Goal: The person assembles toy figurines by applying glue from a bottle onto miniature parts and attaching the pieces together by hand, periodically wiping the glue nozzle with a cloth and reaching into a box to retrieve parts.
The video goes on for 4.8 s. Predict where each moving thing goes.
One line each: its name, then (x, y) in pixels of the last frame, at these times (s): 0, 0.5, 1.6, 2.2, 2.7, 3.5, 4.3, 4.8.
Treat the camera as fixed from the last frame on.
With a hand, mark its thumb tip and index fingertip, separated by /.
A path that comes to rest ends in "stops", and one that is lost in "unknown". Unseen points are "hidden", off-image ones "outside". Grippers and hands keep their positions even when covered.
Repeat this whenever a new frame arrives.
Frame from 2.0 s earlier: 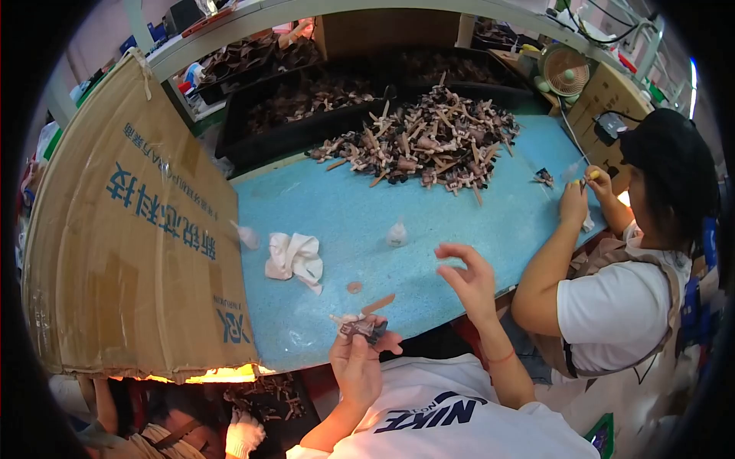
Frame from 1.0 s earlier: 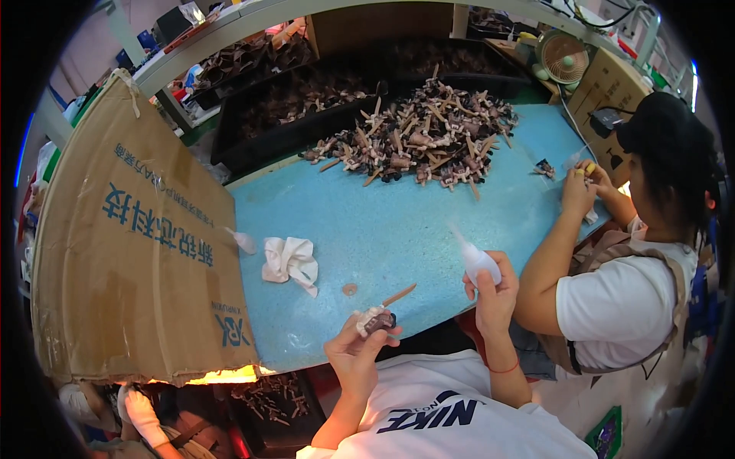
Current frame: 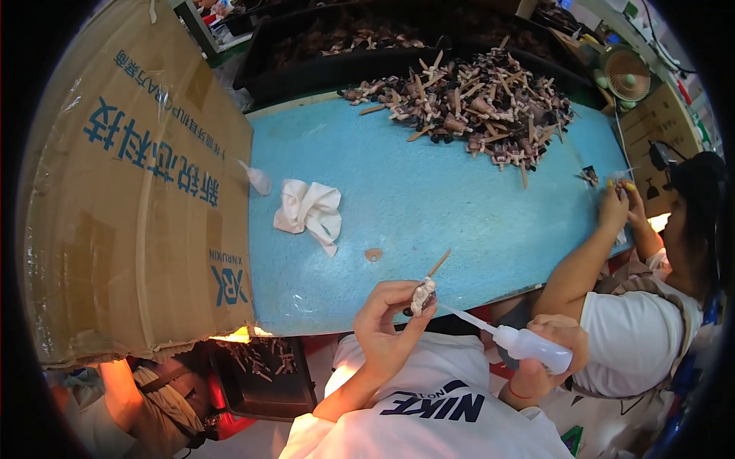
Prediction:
translucent glue bottle with green label: (533, 348) (517, 344) (514, 349) (516, 351) (527, 345) stops
toy figurine with tan sword: (423, 297) (424, 300) (424, 301) (425, 302) (424, 306) (423, 311) (417, 311) (417, 311)
left hand: (427, 308)/(417, 295) (425, 310)/(417, 293) (426, 310)/(416, 292) (425, 310)/(418, 293) (427, 313)/(418, 295) (431, 321)/(419, 302) (426, 324)/(413, 304) (425, 322)/(413, 305)
right hand: (515, 361)/(540, 333) (497, 356)/(519, 332) (493, 364)/(515, 337) (493, 366)/(516, 340) (505, 363)/(526, 337) (493, 370)/(522, 340) (500, 370)/(520, 342) (495, 365)/(522, 339)

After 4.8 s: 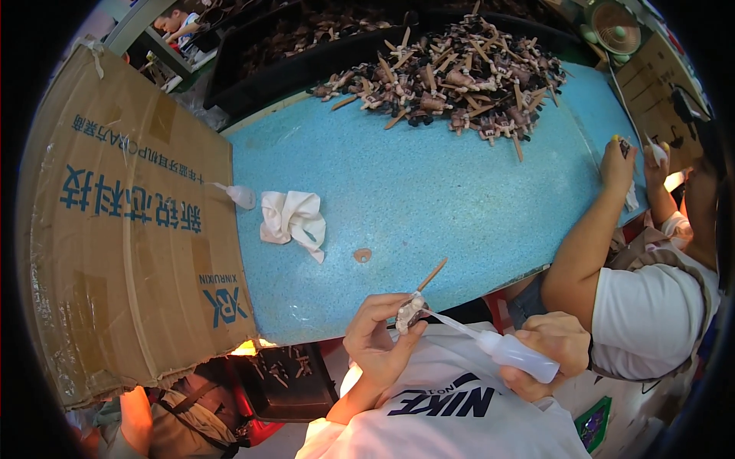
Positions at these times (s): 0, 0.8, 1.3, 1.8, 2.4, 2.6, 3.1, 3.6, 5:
translucent glue bottle with green label: (519, 356) (504, 366) (509, 362) (512, 355) (523, 264) (512, 240) (482, 209) (439, 196) (413, 237)
toy figurine with tan sword: (410, 312) (414, 311) (413, 313) (411, 312) (408, 312) (407, 314) (396, 315) (315, 308) (344, 310)
small round tan toy part: (363, 255) (363, 255) (363, 255) (363, 255) (363, 255) (363, 255) (363, 255) (363, 255) (401, 266)
left hand: (420, 323)/(405, 307) (424, 323)/(411, 309) (424, 327)/(409, 313) (421, 326)/(406, 314) (413, 327)/(405, 320) (412, 331)/(405, 322) (401, 334)/(398, 314) (326, 318)/(312, 307) (343, 316)/(324, 308)
right hand: (492, 369)/(519, 342) (477, 383)/(502, 358) (487, 383)/(511, 350) (486, 386)/(508, 343) (512, 274)/(514, 250) (493, 258)/(498, 228) (464, 227)/(472, 199) (431, 208)/(430, 187) (408, 271)/(398, 260)

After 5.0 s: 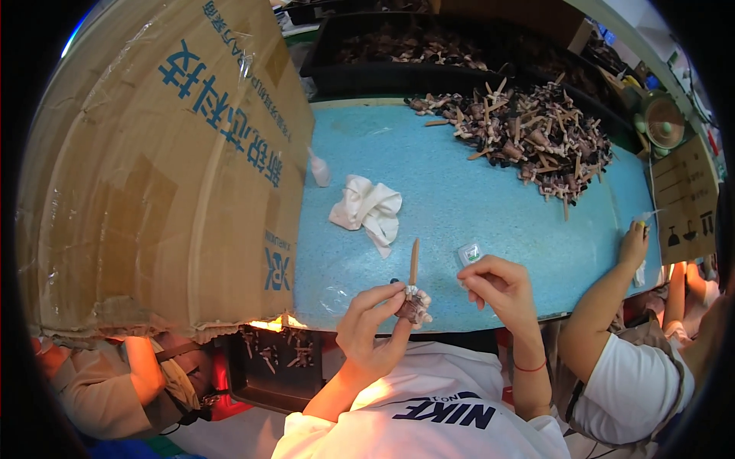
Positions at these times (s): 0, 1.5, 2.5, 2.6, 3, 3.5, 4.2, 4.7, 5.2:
toy figurine with tan sword: (412, 305) (451, 307) (472, 312) (473, 314) (476, 317) stops
small round tan toy part: (465, 280) (468, 313) hidden hidden hidden hidden hidden hidden hidden
left hand: (404, 312)/(399, 298) (432, 311)/(439, 297) (457, 329)/(471, 293) (459, 330)/(474, 294) (463, 335)/(478, 298) (464, 332)/(479, 294) (455, 327)/(485, 292) stops
right hand: (466, 286)/(461, 274) (471, 315)/(474, 305) (485, 323)/(494, 282) (485, 326)/(495, 278) (486, 332)/(496, 274) (482, 328)/(494, 275) (482, 329)/(498, 260) stops

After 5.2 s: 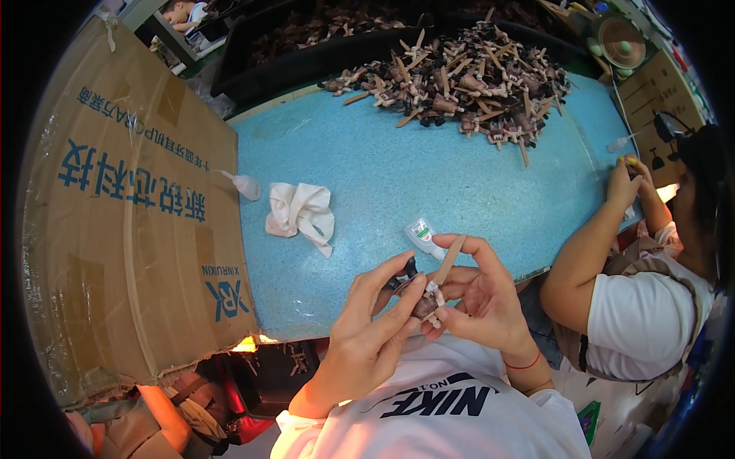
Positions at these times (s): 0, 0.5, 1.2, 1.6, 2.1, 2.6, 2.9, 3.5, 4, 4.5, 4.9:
toy figurine with tan sword: (425, 302) (419, 294) (419, 301) (417, 305) (417, 309) (425, 320) (427, 323) (440, 314) (448, 318) (434, 319) (432, 323)
left hand: (410, 320)/(427, 281) (408, 312)/(416, 270) (369, 299)/(426, 292) (380, 294)/(429, 292) (420, 332)/(425, 282) (438, 340)/(432, 291) (442, 343)/(428, 295) (440, 337)/(437, 289) (441, 348)/(456, 298) (427, 347)/(441, 301) (426, 350)/(433, 299)
right hand: (437, 315)/(436, 240) (435, 307)/(436, 236) (429, 314)/(434, 283) (426, 320)/(430, 292) (440, 328)/(450, 286) (440, 336)/(431, 289) (438, 342)/(425, 300) (452, 329)/(438, 282) (459, 334)/(459, 265) (453, 338)/(450, 265) (446, 334)/(441, 266)

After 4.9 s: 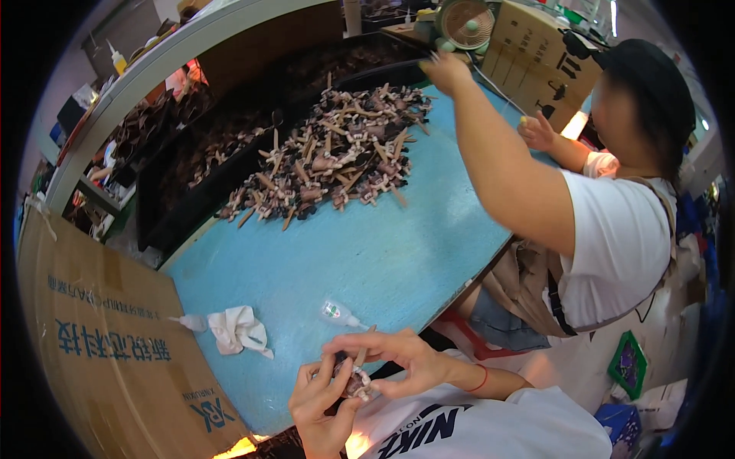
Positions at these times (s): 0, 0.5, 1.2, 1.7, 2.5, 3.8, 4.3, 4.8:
toy figurine with tan sword: (356, 382) (354, 378) (354, 379) (352, 374) (342, 372) (342, 375) (348, 384) (349, 377)
left hand: (368, 403)/(348, 364) (363, 394)/(350, 362) (366, 396)/(346, 360) (366, 393)/(344, 354) (300, 375)/(346, 350) (303, 380)/(357, 358) (308, 396)/(352, 374) (359, 393)/(354, 357)
right hand: (376, 386)/(336, 338) (376, 384)/(338, 334) (376, 385)/(337, 335) (372, 384)/(337, 322) (376, 386)/(358, 324) (379, 370)/(365, 343) (377, 379)/(363, 363) (382, 364)/(361, 325)

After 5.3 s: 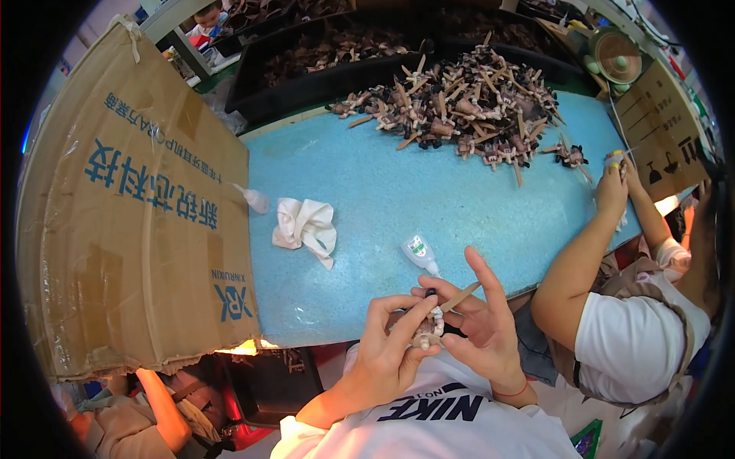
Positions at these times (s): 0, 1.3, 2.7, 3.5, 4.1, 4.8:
toy figurine with tan sword: (428, 326) (441, 330) (425, 309) (415, 305) (406, 298) hidden
left hand: (442, 349)/(430, 302) (442, 350)/(443, 311) (397, 312)/(426, 285) (379, 295)/(414, 285) (369, 289)/(415, 284) (338, 188)/(349, 175)
right hand: (441, 342)/(470, 250) (457, 337)/(436, 267) (439, 332)/(472, 247) (449, 330)/(454, 287) (458, 324)/(456, 291) (486, 310)/(484, 287)

